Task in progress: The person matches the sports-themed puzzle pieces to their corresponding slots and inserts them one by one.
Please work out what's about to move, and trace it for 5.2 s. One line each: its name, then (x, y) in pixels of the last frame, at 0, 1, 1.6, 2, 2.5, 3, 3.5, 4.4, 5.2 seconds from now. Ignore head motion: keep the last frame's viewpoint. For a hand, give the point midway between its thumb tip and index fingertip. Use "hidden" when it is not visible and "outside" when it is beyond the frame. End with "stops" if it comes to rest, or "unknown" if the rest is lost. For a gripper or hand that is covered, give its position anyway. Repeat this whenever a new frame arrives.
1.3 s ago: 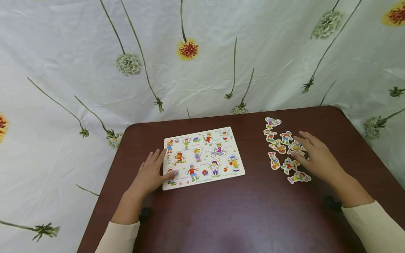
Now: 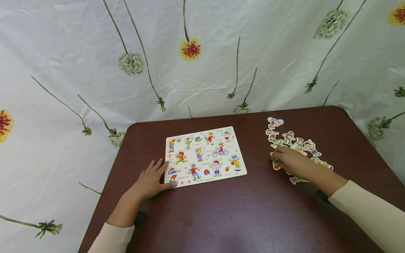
wooden sports puzzle board: (204, 157) (211, 155) (228, 158) (233, 158) (239, 159) stops
basketball player puzzle piece: (276, 162) (272, 158) (257, 153) (243, 149) (225, 144) (215, 141) (205, 141) stops
left hand: (164, 172) (172, 170) (188, 170) unknown
right hand: (267, 162) (264, 156) (252, 155) (238, 152) (219, 148) (206, 144) (197, 142) stops

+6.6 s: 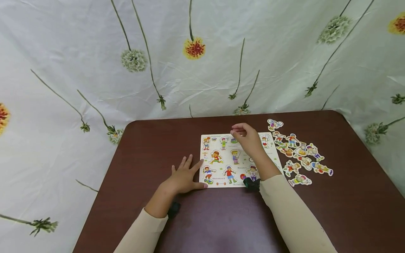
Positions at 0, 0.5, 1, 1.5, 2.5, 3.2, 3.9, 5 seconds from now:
running child puzzle piece: (286, 150) (286, 150) (286, 150) (286, 150) (285, 150) (285, 149) (278, 145) (250, 148)
right hand: (224, 129) (245, 129) (265, 132) (276, 139) (277, 149) (277, 148) (270, 145) (242, 146)

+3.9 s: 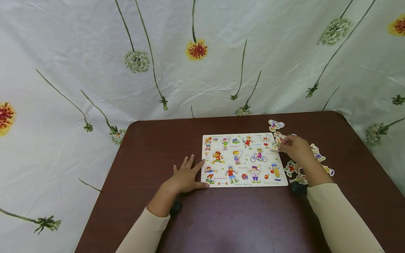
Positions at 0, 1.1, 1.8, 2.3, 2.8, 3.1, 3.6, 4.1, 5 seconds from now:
running child puzzle piece: (279, 145) (252, 148) (228, 153) (220, 155) stops
right hand: (272, 146) (243, 147) (221, 151) (212, 155) (210, 156) (209, 157) (209, 157) (209, 155) (221, 145)

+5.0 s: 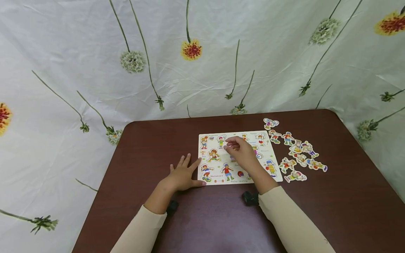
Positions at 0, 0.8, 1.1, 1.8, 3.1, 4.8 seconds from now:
soccer player puzzle piece: (287, 164) (287, 164) (287, 164) (287, 164) (285, 162) (252, 140)
right hand: (217, 144) (248, 140) (260, 139) (279, 152) (278, 160) (245, 139)

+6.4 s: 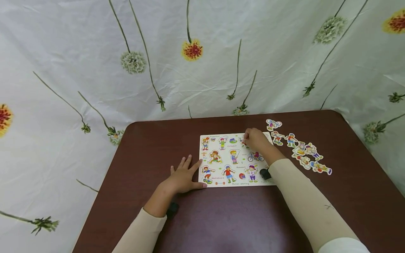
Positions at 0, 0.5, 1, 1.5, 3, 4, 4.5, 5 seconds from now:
skateboarding child puzzle piece: (277, 138) (277, 138) (277, 138) hidden (277, 137) (274, 136) (265, 139) (254, 146)
right hand: (237, 140) (236, 138) (242, 130) (252, 126) (269, 135) (267, 133) (256, 136) (245, 142)

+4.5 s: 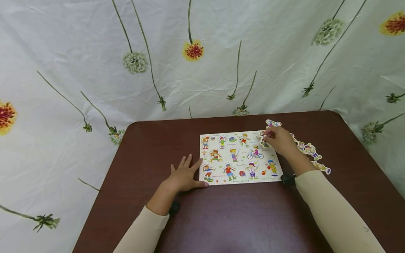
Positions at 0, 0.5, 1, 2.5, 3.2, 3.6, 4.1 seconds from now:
skateboarding child puzzle piece: (265, 139) (253, 145) (241, 151) (208, 171) stops
right hand: (256, 136) (245, 142) (231, 149) (201, 168) stops

